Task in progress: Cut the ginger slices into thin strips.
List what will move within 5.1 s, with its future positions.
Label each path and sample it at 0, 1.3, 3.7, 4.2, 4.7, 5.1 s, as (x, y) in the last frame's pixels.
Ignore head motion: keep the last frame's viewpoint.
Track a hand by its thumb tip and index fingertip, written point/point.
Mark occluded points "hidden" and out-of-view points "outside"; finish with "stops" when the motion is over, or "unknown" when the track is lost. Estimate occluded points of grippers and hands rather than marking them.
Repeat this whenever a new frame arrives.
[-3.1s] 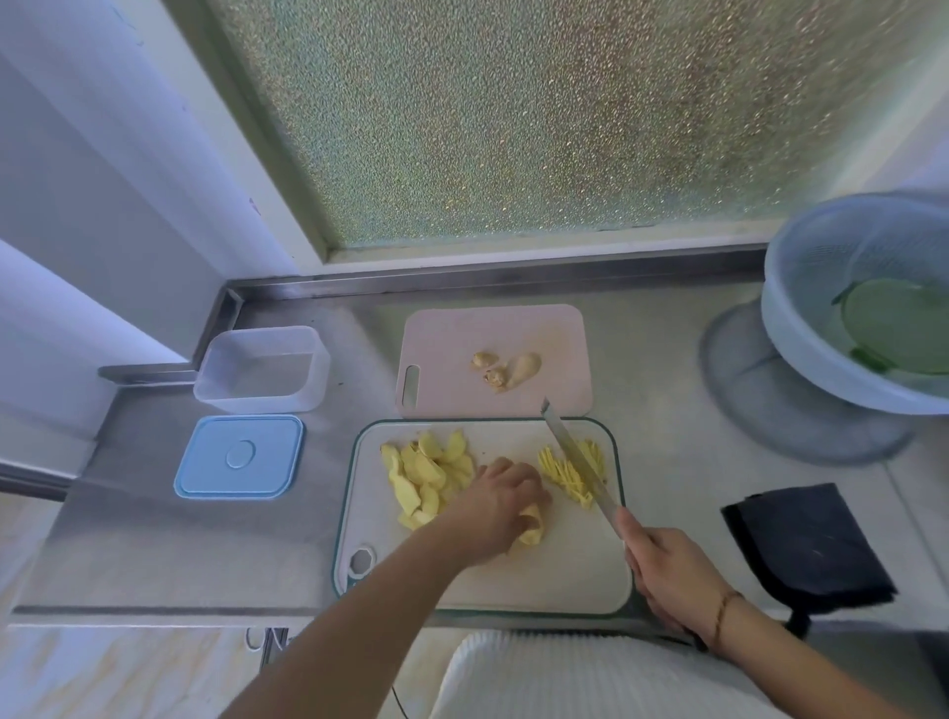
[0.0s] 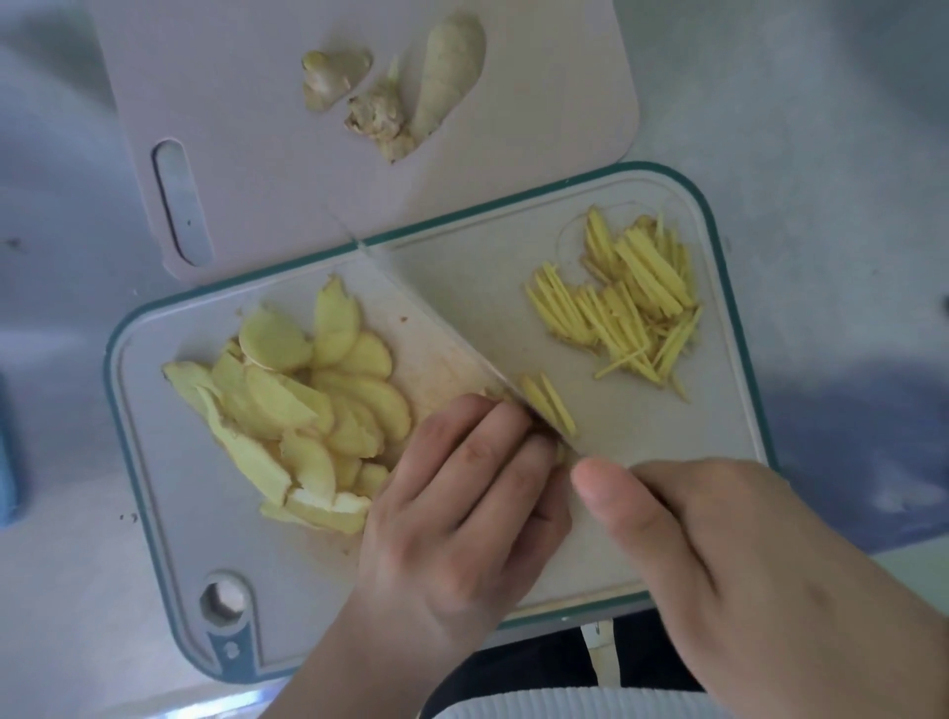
steel kitchen knife with black handle: hidden (444, 354) (418, 354) (536, 443) (472, 391) (456, 395)

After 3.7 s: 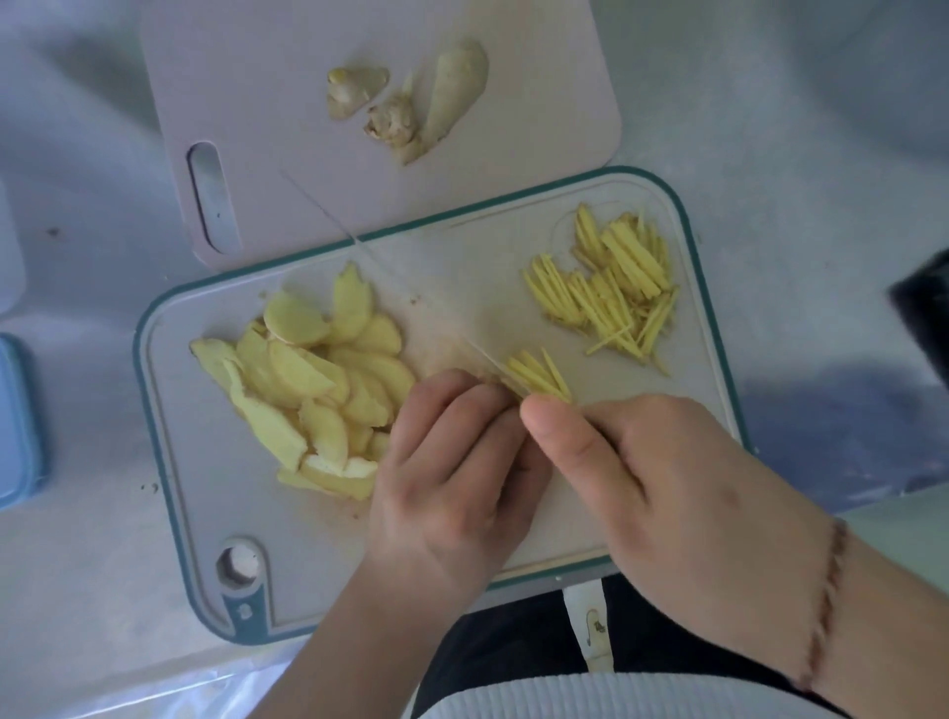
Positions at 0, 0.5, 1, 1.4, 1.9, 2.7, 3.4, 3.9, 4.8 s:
steel kitchen knife with black handle: (436, 314) (534, 400) (480, 352) (466, 357) (510, 395) (446, 339) (519, 409) (512, 401) (510, 414)
left hand: (516, 404)/(515, 424) (507, 408)/(512, 409) (504, 411)/(502, 414) (506, 399)/(502, 414) (499, 407)/(502, 417) (492, 402)/(494, 440) (488, 408)/(488, 434) stops
right hand: (522, 400)/(627, 503) (636, 513)/(651, 569) (575, 466)/(630, 537) (535, 436)/(603, 518) (584, 460)/(655, 592) (521, 437)/(601, 529) (588, 483)/(670, 620) (628, 551)/(597, 532) (596, 531)/(603, 572)

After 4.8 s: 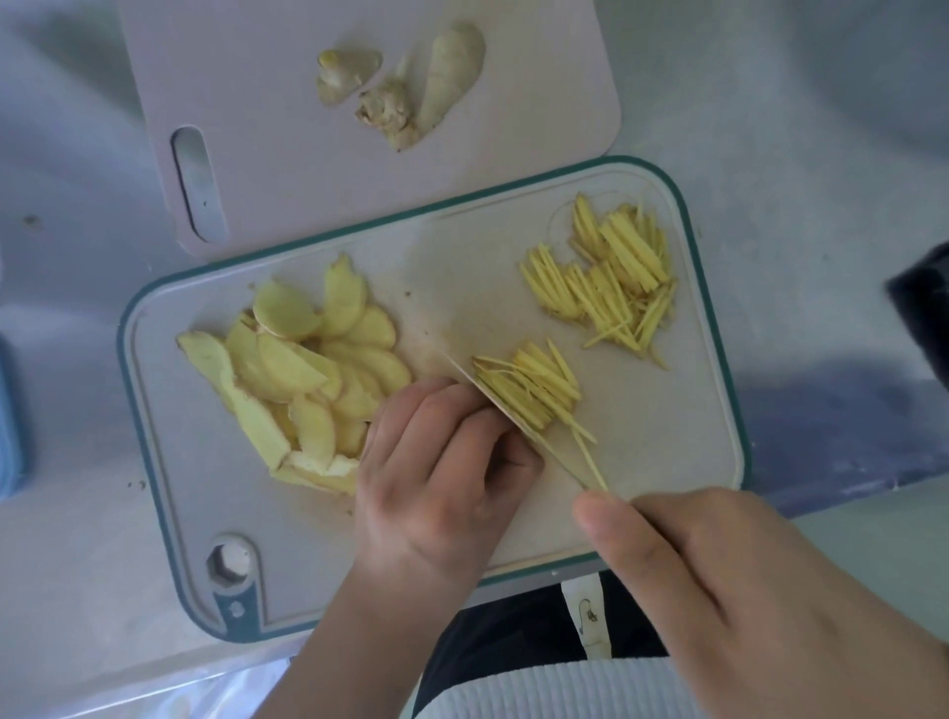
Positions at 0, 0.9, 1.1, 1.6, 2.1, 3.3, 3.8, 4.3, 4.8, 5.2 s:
steel kitchen knife with black handle: (507, 411) (494, 406) (469, 392) (434, 376) (426, 375) (456, 414) (449, 394) (501, 431) (598, 534) (611, 320)
first bunch of yellow ginger slices: (529, 390) (526, 390) (523, 391) (521, 398) (518, 406) (511, 402) (514, 398) (542, 412) (543, 413) (636, 268)
left hand: (477, 399)/(479, 428) (470, 403)/(478, 432) (480, 406)/(482, 427) (468, 414)/(476, 445) (465, 415)/(471, 447) (461, 422)/(465, 477) (467, 419)/(474, 448) (357, 367)/(351, 352) (281, 397)/(294, 358) (352, 396)/(362, 356)
right hand: (597, 532)/(601, 569) (574, 520)/(615, 579) (532, 469)/(609, 555) (509, 478)/(597, 567) (490, 466)/(587, 553) (549, 568)/(594, 599) (531, 528)/(595, 583) (602, 516)/(683, 609) (703, 573)/(797, 627) (701, 338)/(810, 437)

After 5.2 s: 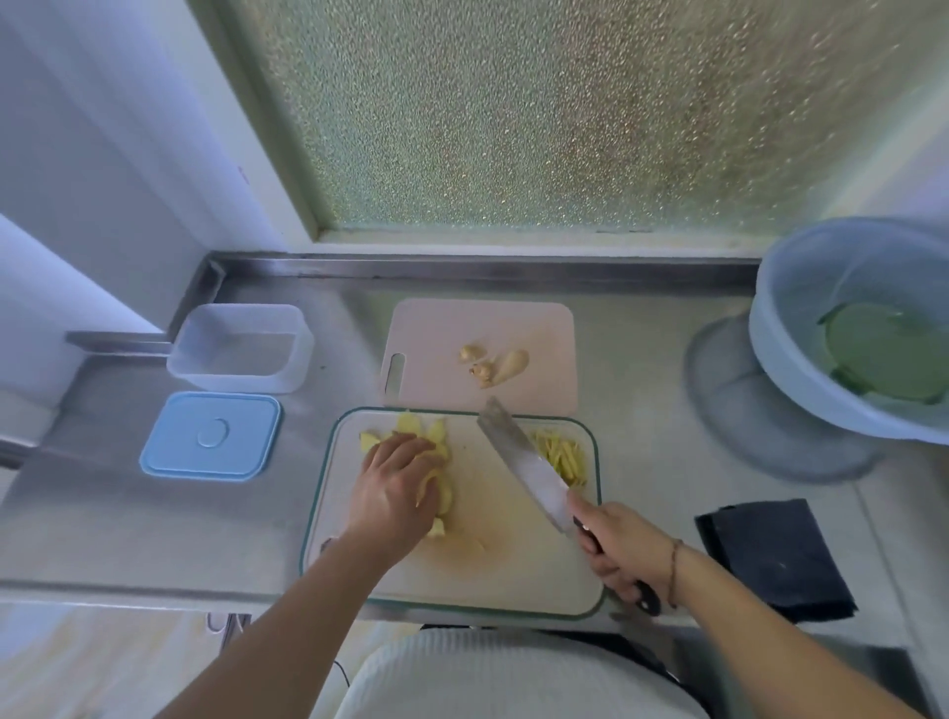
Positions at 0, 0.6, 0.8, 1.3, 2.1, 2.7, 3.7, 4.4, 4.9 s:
steel kitchen knife with black handle: (535, 473) (532, 525) (529, 516) (540, 491) (533, 453) (529, 459) (527, 502) stops
second bunch of yellow ginger slices: hidden hidden hidden hidden hidden (404, 472) (503, 514) (502, 520) (496, 492)
left hand: (432, 477)/(438, 465) (558, 487)/(532, 484) (552, 461)/(526, 461) (426, 409)/(433, 395) (406, 469)/(422, 452) (411, 482)/(413, 479) (489, 522)/(504, 511) (501, 532)/(498, 514) (471, 512)/(476, 495)
right hand: (563, 488)/(599, 541) (552, 540)/(582, 512) (549, 540)/(583, 515) (564, 524)/(611, 568) (558, 488)/(589, 553) (555, 494)/(586, 553) (555, 548)/(580, 614) (548, 544)/(574, 611) (549, 538)/(575, 608)

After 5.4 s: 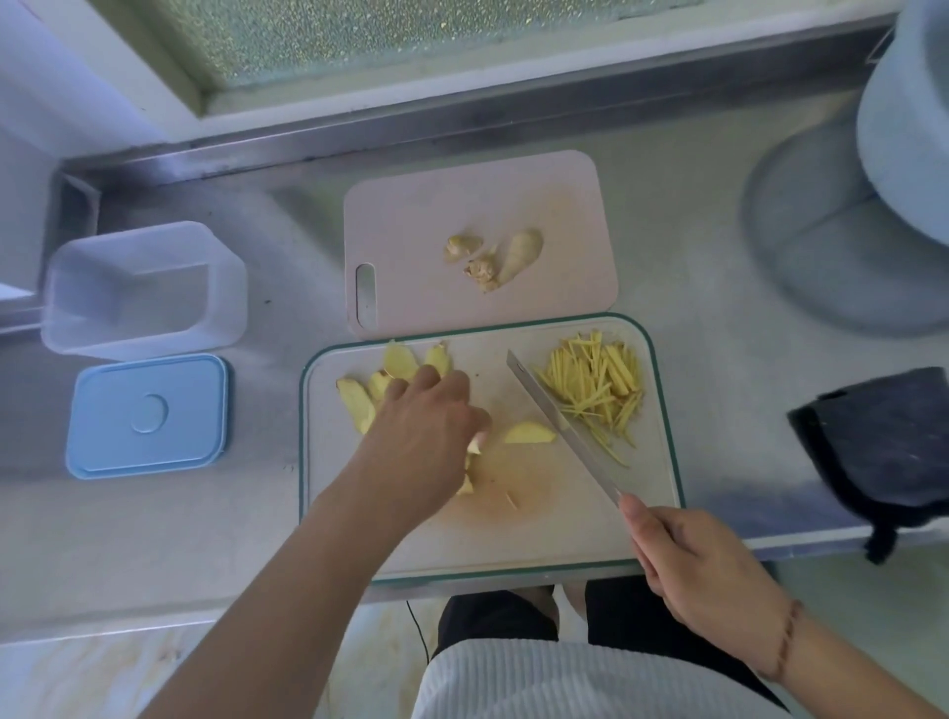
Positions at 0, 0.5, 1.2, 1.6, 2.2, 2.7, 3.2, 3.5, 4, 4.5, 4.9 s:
steel kitchen knife with black handle: (571, 437) (579, 432) (571, 429) (578, 454) (562, 456) (555, 469) (551, 468) (545, 465) (545, 468) (544, 468) (537, 464)
second bunch of yellow ginger slices: (528, 433) (529, 439) (529, 456) (536, 464) (549, 466) (546, 461) (544, 456) stops
left hand: (455, 412)/(497, 407) (512, 460)/(503, 439) (509, 436)/(500, 467) (523, 471)/(501, 489) (537, 470)/(536, 464) (530, 468)/(536, 462) (527, 464)/(531, 461) (526, 461)/(528, 462) (522, 460)/(524, 459) (513, 454)/(521, 457) (505, 450)/(515, 456)
right hand: (621, 503)/(661, 566) (624, 495)/(658, 571) (618, 494)/(653, 566) (623, 518)/(667, 581) (614, 521)/(666, 578) (606, 519)/(645, 583) (597, 514)/(646, 587) (595, 518)/(634, 598) (605, 529)/(622, 604) (596, 527)/(622, 604) (584, 525)/(629, 598)

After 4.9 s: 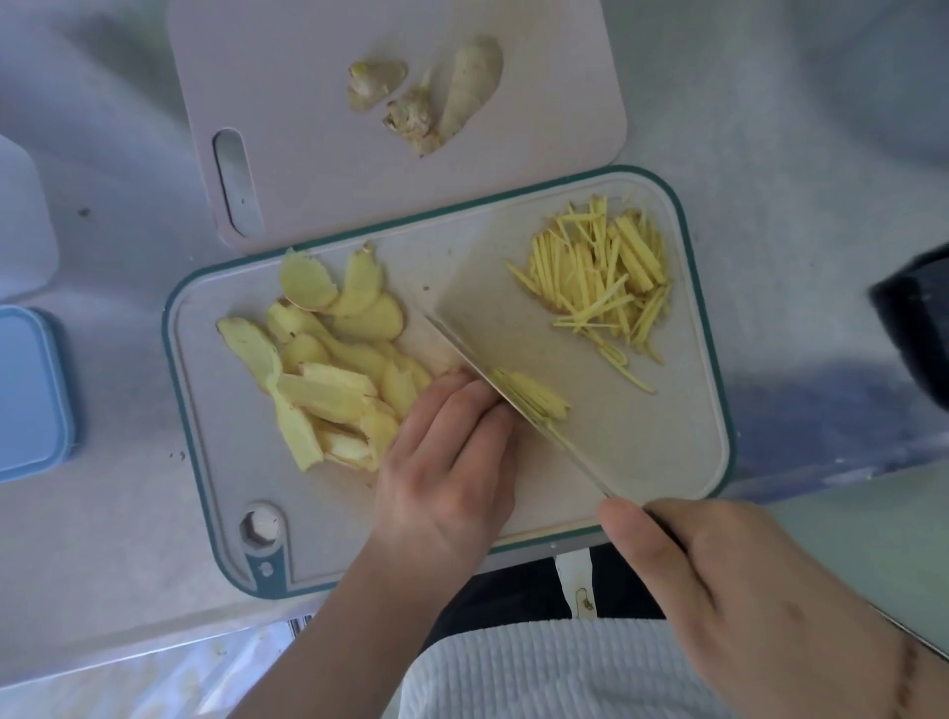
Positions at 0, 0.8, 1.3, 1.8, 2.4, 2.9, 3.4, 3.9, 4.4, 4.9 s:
steel kitchen knife with black handle: (529, 415) (514, 410) (507, 409) (525, 435) (512, 424) (521, 442) (564, 402) (539, 401) (543, 412) (536, 462)
left hand: (479, 395)/(496, 398) (487, 401)/(495, 400) (494, 404)/(495, 406) (492, 408)/(491, 414) (489, 410)/(487, 428) (479, 407)/(478, 446) (529, 404)/(532, 404) (527, 400)/(529, 402) (522, 400)/(524, 398) (416, 406)/(423, 401)
right hand: (621, 521)/(681, 589) (604, 515)/(644, 580) (603, 518)/(655, 592) (648, 586)/(612, 589) (639, 559)/(615, 586) (644, 596)/(611, 604) (672, 508)/(709, 548) (639, 514)/(703, 586) (653, 535)/(689, 599) (645, 559)/(667, 637)

